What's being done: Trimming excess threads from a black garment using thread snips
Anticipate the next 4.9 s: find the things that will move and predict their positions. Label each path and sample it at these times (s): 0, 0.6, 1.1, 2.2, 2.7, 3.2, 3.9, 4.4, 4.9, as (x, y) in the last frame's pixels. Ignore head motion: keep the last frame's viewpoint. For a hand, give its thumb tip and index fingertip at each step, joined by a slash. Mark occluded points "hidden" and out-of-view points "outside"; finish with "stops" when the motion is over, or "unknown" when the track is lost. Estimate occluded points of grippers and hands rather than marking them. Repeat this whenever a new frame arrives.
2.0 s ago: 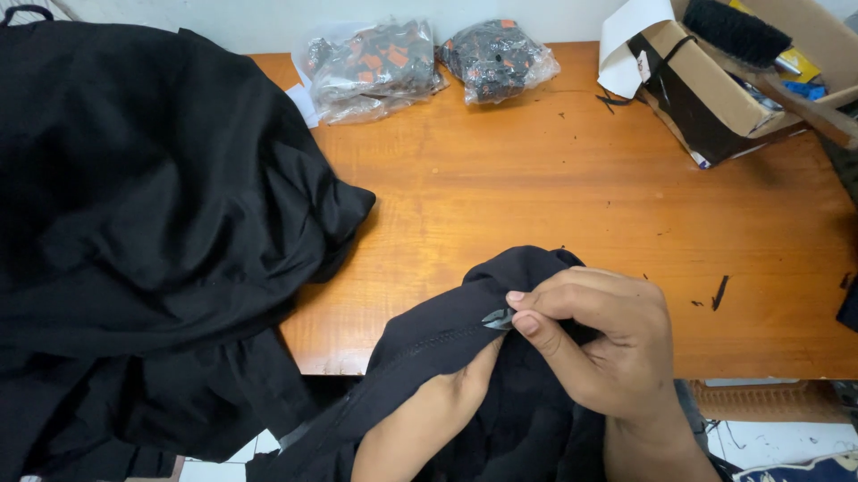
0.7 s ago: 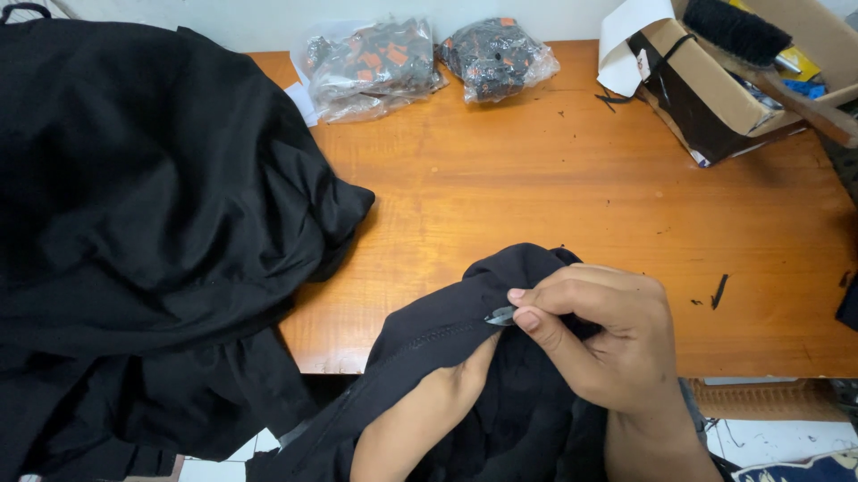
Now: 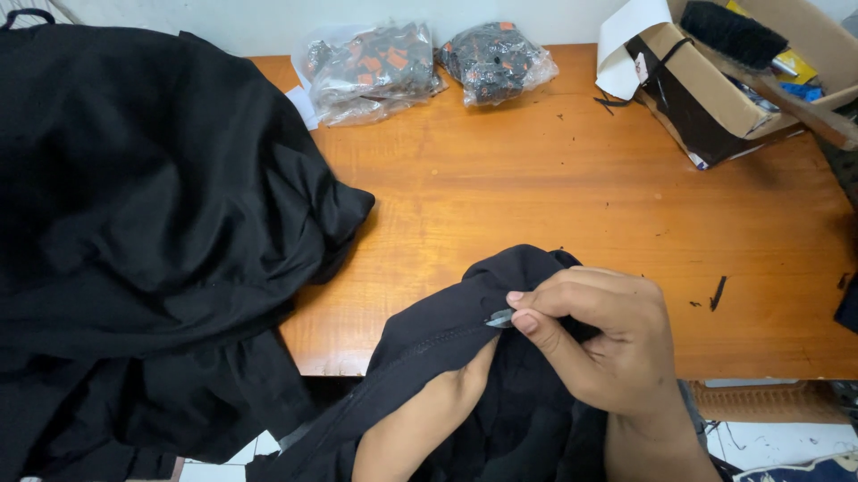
metal thread snips: (505, 319) (504, 321) (511, 318) (691, 344) (562, 364) (621, 346) (632, 309) (558, 323) (556, 323)
black garment with stitched hem: (476, 363) (477, 363) (479, 363) (486, 368) (484, 371) (505, 374) (506, 372) (507, 364) (514, 362)
left hand: (510, 320)/(511, 309) (520, 327)/(525, 312) (510, 332)/(516, 313) (512, 330)/(503, 356) (506, 339)/(522, 349) (485, 319)/(533, 307) (520, 341)/(515, 337) (532, 343)/(539, 332) (534, 334)/(527, 346)
right hand: (515, 309)/(523, 324) (512, 314)/(523, 329) (524, 307)/(531, 322) (640, 359)/(650, 314) (547, 320)/(523, 311) (600, 279)/(581, 287) (654, 318)/(621, 289) (566, 315)/(567, 306) (567, 308)/(565, 316)

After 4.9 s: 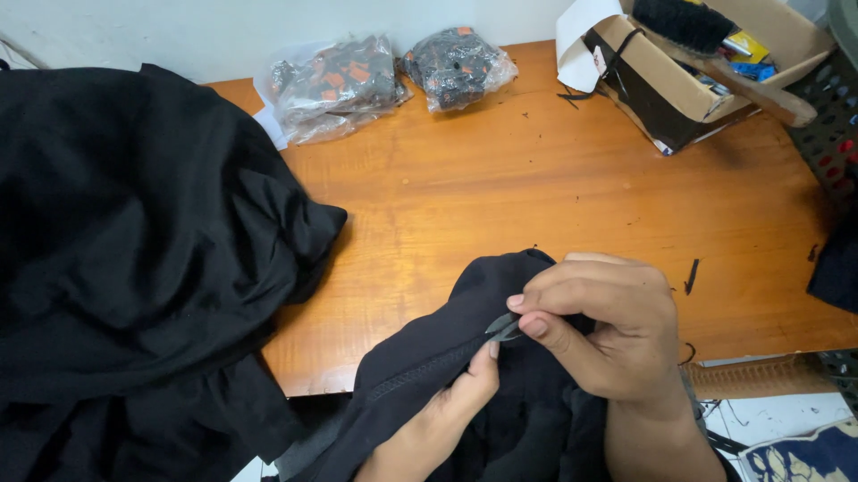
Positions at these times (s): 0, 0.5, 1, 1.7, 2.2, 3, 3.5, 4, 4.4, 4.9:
metal thread snips: (509, 325) (524, 311) (506, 323) (506, 322) (505, 324) (527, 310) (512, 321) stops
left hand: (492, 338)/(488, 350) (493, 340)/(489, 345) (491, 340)/(496, 328) (493, 340)/(495, 346) (499, 338)/(501, 328) (491, 340)/(486, 349) (493, 336)/(489, 357) (497, 335)/(496, 347) (495, 333)/(495, 348) (492, 335)/(483, 359)
right hand: (518, 310)/(520, 318) (536, 294)/(531, 300) (515, 308)/(517, 319) (517, 306)/(518, 314) (516, 311)/(516, 319) (542, 258)/(579, 318) (527, 265)/(571, 322) (524, 263)/(563, 324) (525, 264)/(553, 317) (523, 263)/(565, 318)

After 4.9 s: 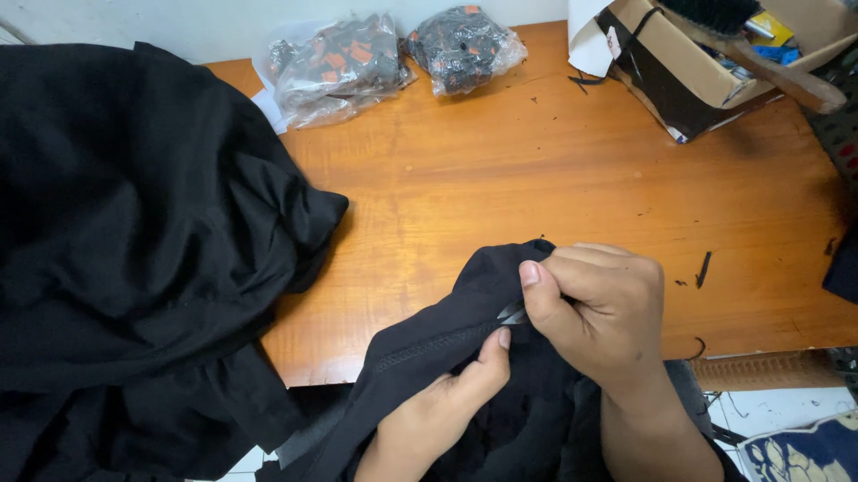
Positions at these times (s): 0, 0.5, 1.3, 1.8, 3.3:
left hand: (500, 331)/(489, 356) (503, 330)/(498, 349) (510, 330)/(495, 349) (509, 330)/(508, 345) (508, 324)/(505, 339)
right hand: (534, 257)/(577, 315) (534, 255)/(582, 317) (531, 254)/(571, 315) (527, 259)/(564, 318) (521, 264)/(546, 322)

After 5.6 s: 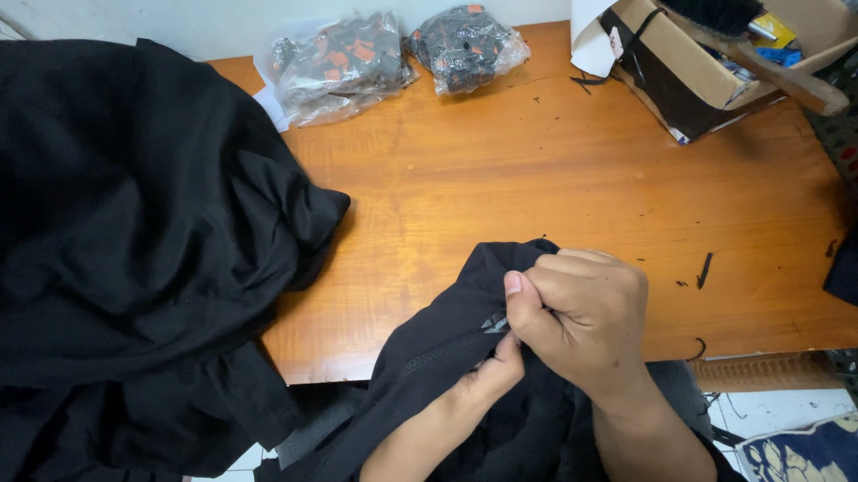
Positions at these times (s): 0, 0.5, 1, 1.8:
metal thread snips: (499, 324) (498, 329) (512, 315) (598, 281)
right hand: (516, 267)/(547, 326) (516, 273)/(548, 331) (529, 264)/(545, 326) (551, 255)/(549, 288)

